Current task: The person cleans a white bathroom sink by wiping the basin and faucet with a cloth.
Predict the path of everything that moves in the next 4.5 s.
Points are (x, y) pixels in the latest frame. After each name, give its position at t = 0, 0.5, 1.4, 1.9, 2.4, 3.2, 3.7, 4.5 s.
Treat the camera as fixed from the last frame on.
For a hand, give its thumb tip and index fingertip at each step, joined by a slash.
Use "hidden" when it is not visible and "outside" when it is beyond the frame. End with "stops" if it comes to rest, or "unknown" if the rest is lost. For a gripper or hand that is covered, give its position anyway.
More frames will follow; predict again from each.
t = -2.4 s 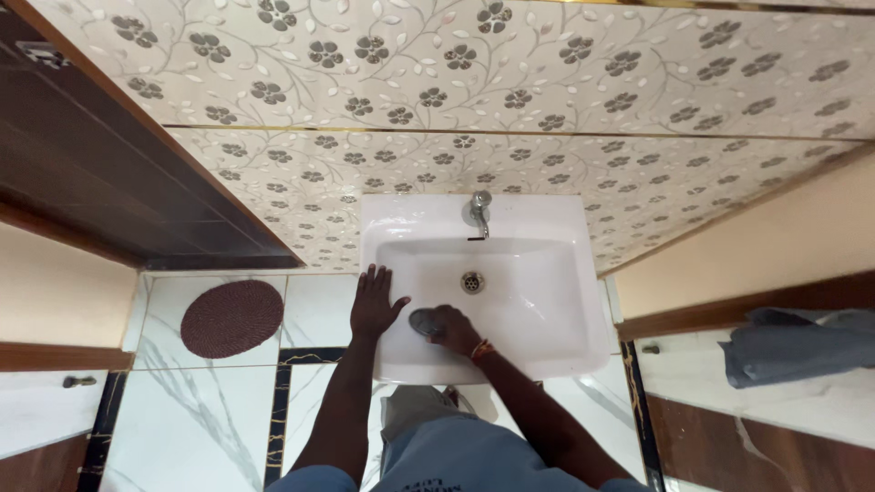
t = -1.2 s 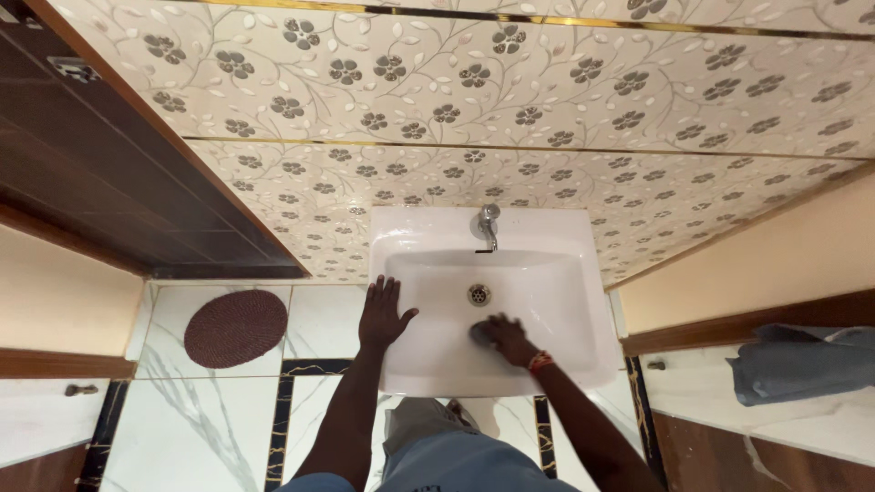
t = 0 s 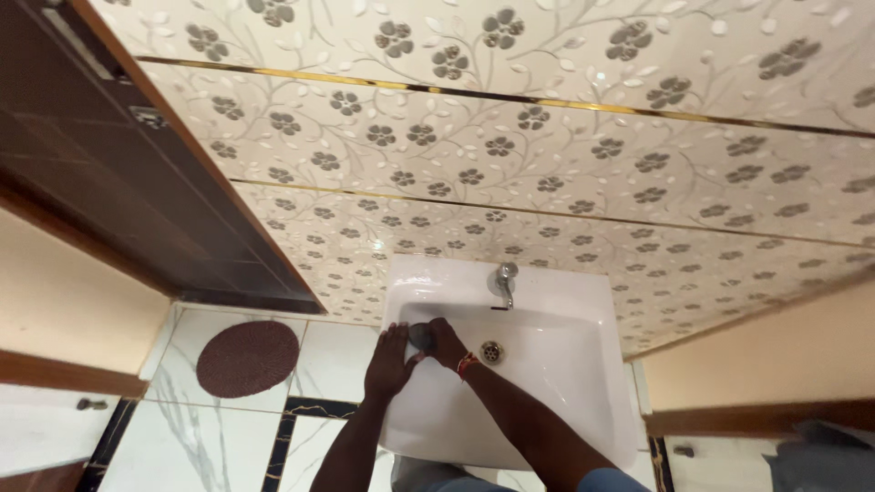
grey scrubbing cloth: (422, 336) (426, 397) (464, 275) (420, 267) (407, 271) (415, 271) (421, 264) (406, 293)
right hand: (412, 358)/(420, 323) (437, 421)/(422, 382) (464, 288)/(459, 263) (401, 292)/(412, 262) (392, 298)/(398, 268) (418, 282)/(410, 268) (417, 285)/(418, 262) (409, 314)/(407, 286)

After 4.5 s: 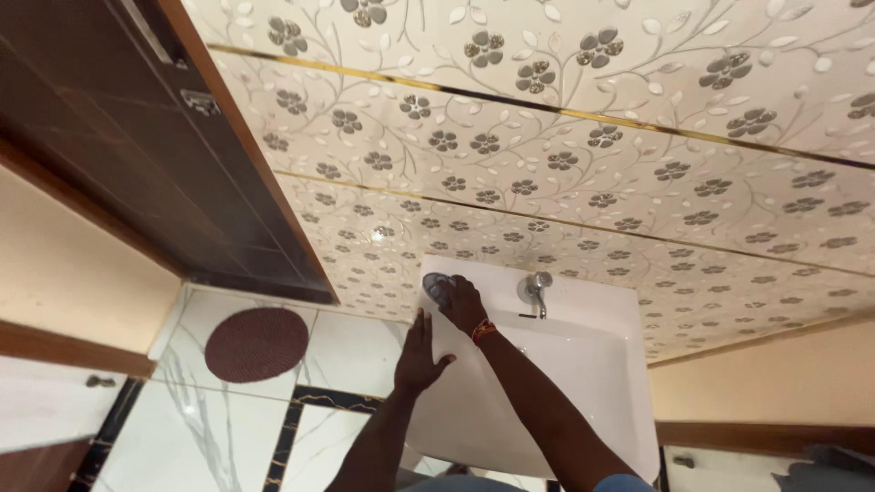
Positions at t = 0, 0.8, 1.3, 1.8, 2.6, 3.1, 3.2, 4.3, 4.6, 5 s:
grey scrubbing cloth: (439, 287) (427, 393) (494, 399) (449, 371) (527, 340) (531, 333) (576, 336) (587, 340) (575, 352) (512, 395)
left hand: (456, 357)/(426, 314) (430, 353)/(417, 315) (439, 360)/(430, 322) (446, 356)/(439, 321) (466, 346)/(448, 316) (471, 349)/(458, 322) stops
right hand: (440, 308)/(440, 280) (419, 415)/(434, 384) (485, 399)/(504, 390) (444, 375)/(449, 354) (515, 356)/(538, 327) (529, 348)/(534, 321) (572, 354)/(580, 328) (581, 358)/(592, 333) (576, 366)/(578, 341) (522, 415)/(512, 387)

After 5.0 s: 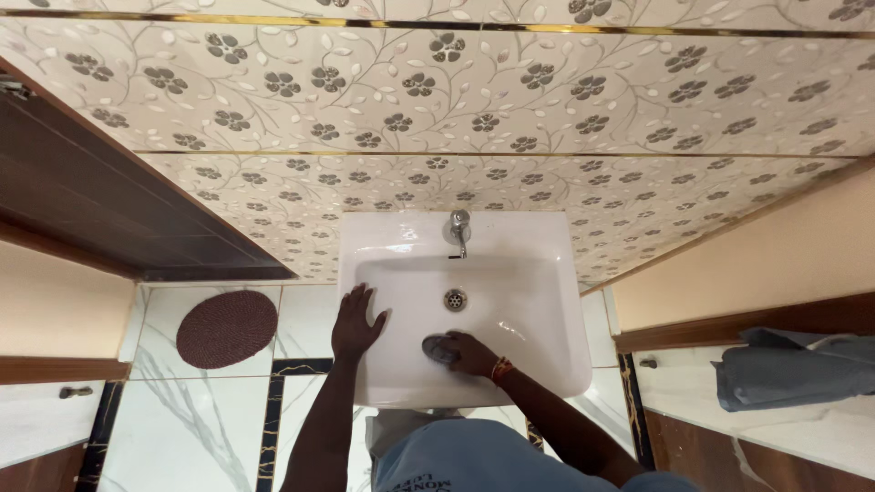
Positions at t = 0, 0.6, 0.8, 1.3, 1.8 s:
grey scrubbing cloth: (439, 348) (460, 315) (437, 311) (412, 309) (549, 342)
left hand: (385, 311)/(369, 289) (434, 321)/(440, 304) (446, 330)/(444, 308) (410, 328)/(419, 304) (549, 363)/(549, 346)
right hand: (451, 366)/(439, 341) (454, 329)/(467, 304) (440, 336)/(442, 315) (535, 330)/(540, 315) (574, 325)/(571, 308)

